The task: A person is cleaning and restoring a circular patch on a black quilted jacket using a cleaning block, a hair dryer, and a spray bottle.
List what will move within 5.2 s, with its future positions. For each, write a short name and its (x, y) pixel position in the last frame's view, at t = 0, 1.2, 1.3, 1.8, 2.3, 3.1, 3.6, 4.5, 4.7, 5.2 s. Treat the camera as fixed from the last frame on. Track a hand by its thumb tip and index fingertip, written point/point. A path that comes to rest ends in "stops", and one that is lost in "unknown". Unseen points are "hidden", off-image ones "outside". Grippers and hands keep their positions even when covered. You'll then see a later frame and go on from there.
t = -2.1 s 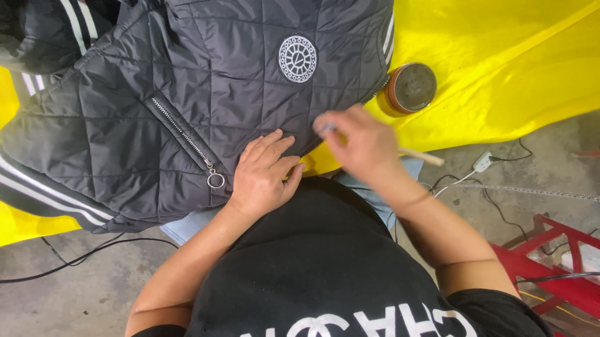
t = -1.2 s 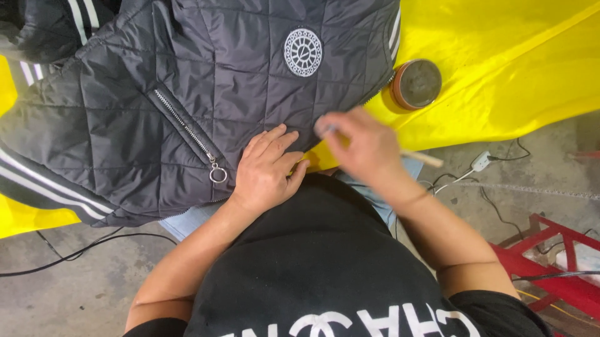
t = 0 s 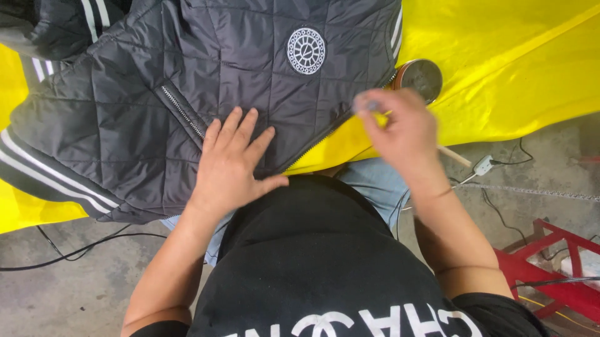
wooden stick with gray cleaning tip: (419, 136) (498, 97) (499, 97) (513, 112) (480, 115) stops
small spray bottle with white top: hidden hidden hidden outside outside (457, 71) (371, 115) (379, 120) (378, 119) (384, 126)
black quilted jacket: (210, 84) (207, 79) (209, 76) (210, 48) (205, 56) (199, 75) stops
left hand: (287, 181)/(272, 130) (247, 146)/(247, 135) (271, 156)/(267, 142) (217, 116)/(233, 102) (267, 165)/(273, 147) (286, 149)/(296, 122) (284, 146)/(295, 126) stops
right hand: (356, 115)/(361, 98) (474, 45)/(499, 25) (473, 43)/(496, 26) (451, 50)/(454, 70) outside (434, 73)/(451, 47) (351, 117)/(349, 95) (362, 124)/(359, 94) (359, 122)/(356, 95) (365, 118)/(364, 102)

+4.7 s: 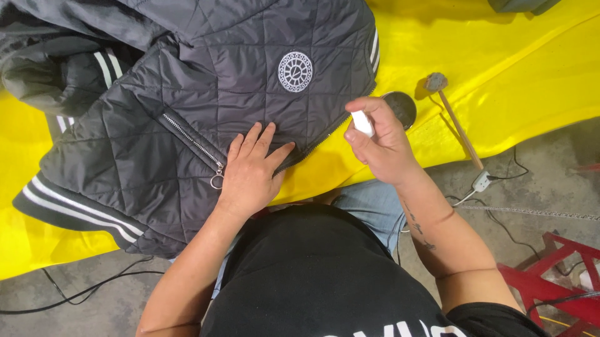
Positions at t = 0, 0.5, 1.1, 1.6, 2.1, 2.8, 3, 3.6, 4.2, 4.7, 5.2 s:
wooden stick with gray cleaning tip: (457, 124) (457, 124) (457, 124) (457, 124) (457, 124) (457, 124) (460, 120) (336, 178) (351, 170) (351, 173) (344, 190)
small spray bottle with white top: (364, 126) (370, 131) (466, 37) (433, 8) (432, 12) (433, 15) (433, 15) (433, 15) hidden hidden hidden
left hand: (284, 162)/(293, 146) (281, 164)/(292, 146) (294, 172)/(293, 146) (266, 186)/(259, 159) (120, 199)/(101, 189) outside (133, 178)/(125, 169) (273, 189)/(267, 161) (278, 194)/(268, 165) (262, 187)/(266, 162) (261, 189)/(265, 162)
right hand: (350, 134)/(344, 110) (354, 129)/(351, 115) (453, 36)/(448, 29) (421, 8)/outside (413, 8)/outside (491, 42)/(523, 17) (430, 87)/(442, 69) (299, 171)/(278, 156) (303, 161)/(290, 148) (298, 166)/(287, 154) (293, 178)/(281, 168)

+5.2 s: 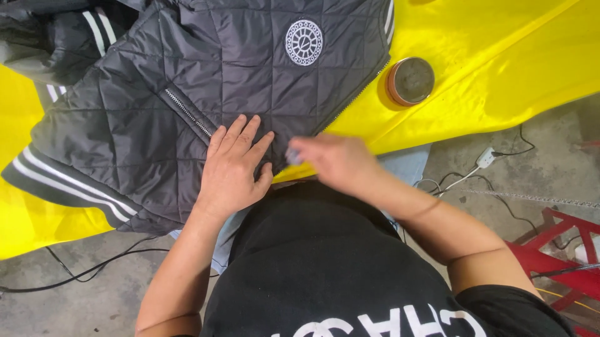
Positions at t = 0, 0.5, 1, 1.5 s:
wooden stick with gray cleaning tip: (352, 168) (350, 164) (348, 172) (333, 175)
left hand: (266, 166)/(270, 138) (273, 123)/(284, 109) (328, 83)/(341, 57) (328, 80)/(340, 51)
right hand: (300, 155)/(287, 144) (297, 152)/(291, 138) (296, 156)/(291, 148) (283, 171)/(275, 165)

